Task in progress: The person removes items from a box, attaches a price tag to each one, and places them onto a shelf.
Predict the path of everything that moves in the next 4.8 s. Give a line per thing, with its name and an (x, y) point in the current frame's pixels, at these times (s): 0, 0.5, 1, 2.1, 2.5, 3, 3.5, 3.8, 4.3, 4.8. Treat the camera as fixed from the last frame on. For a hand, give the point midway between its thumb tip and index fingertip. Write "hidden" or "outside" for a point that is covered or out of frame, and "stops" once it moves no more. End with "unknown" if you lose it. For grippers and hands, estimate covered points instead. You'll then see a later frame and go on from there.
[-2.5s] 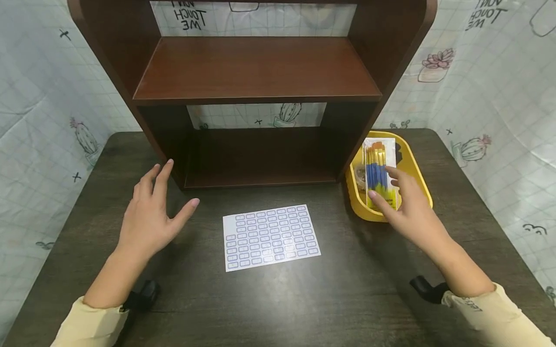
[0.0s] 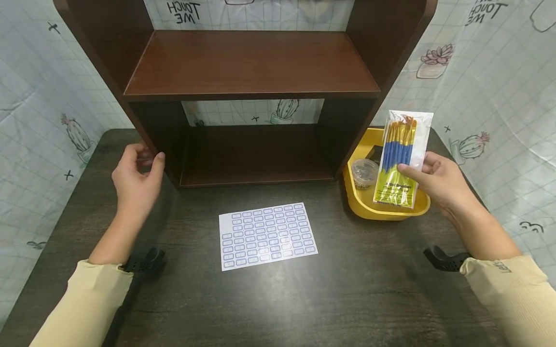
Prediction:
pack of artist paintbrushes: (402, 158) (401, 160) (386, 182) (326, 220) (318, 224) (307, 228) (300, 232) (296, 233) (297, 234) (296, 238)
sheet of blue-bordered labels: (268, 236) (268, 236) (268, 236) (268, 236) (267, 236) (264, 235) (261, 218) (251, 194) (244, 168) (249, 169)
left hand: (167, 152) (172, 159) (223, 185) (253, 224) (251, 227) (250, 224) (246, 203) (235, 191) (224, 175) (228, 177)
right hand: (407, 162) (408, 165) (392, 184) (336, 220) (330, 222) (319, 229) (313, 231) (309, 230) (309, 235) (314, 242)

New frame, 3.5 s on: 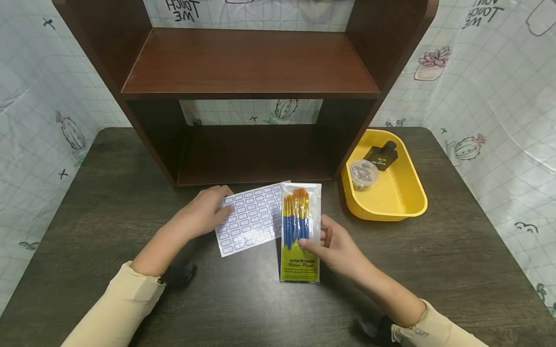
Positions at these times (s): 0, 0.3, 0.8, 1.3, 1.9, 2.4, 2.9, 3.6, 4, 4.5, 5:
pack of artist paintbrushes: (301, 232) (295, 234) (297, 234) (296, 238) (299, 244) stops
sheet of blue-bordered labels: (259, 218) (250, 194) (243, 168) (248, 168) (272, 176) (272, 179) (261, 186) (256, 195) (252, 189) stops
left hand: (244, 203) (234, 191) (222, 175) (227, 177) (247, 184) (258, 185) (259, 184) (270, 191) (272, 189) (270, 187) (263, 183)
right hand: (312, 231) (308, 230) (308, 235) (312, 242) (302, 223) (301, 214) (307, 207) (273, 202) (273, 200) (274, 198) (273, 203)

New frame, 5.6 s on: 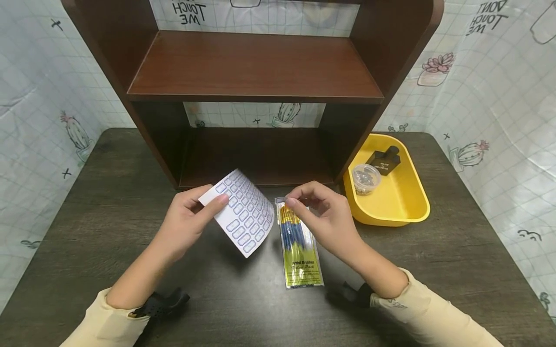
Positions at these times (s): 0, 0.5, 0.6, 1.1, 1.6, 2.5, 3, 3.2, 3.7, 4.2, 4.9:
sheet of blue-bordered labels: (242, 212) (223, 229) (223, 229) (223, 235) (220, 228) stops
small price tag sticker: (281, 200) (299, 201) (300, 203) (302, 217) (301, 221) (295, 225) stops
left hand: (240, 199) (206, 226) (200, 232) (193, 243) (202, 227) (286, 229) (290, 226) (292, 230) stops
right hand: (298, 204) (315, 205) (317, 207) (320, 219) (319, 224) (312, 228) stops

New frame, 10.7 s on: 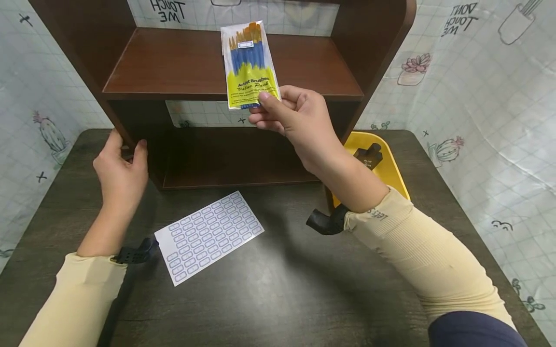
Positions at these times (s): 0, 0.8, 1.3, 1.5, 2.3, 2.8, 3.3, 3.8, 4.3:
pack of artist paintbrushes: (250, 66) (251, 53) (255, 55) (258, 56) (250, 59) stops
right hand: (268, 98) (264, 73) (267, 76) (272, 78) (299, 101) (317, 148) (342, 167) (359, 167) (362, 170)

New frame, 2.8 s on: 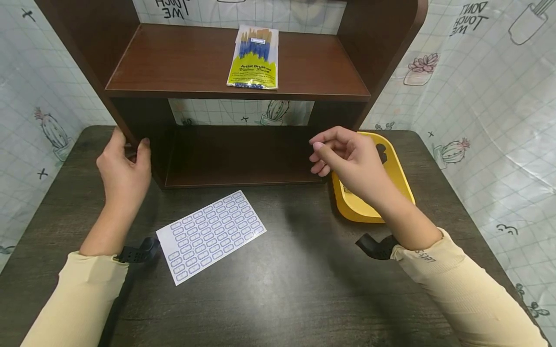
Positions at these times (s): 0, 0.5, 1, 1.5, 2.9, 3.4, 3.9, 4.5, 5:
small clear round tub of pins: (350, 180) (350, 180) (350, 180) (354, 176) (359, 172) (362, 167) (342, 183) (306, 221) (292, 230)
right hand: (322, 149) (346, 168) (363, 168) (366, 171) (369, 170) (371, 166) (352, 182) (316, 222) (302, 230)

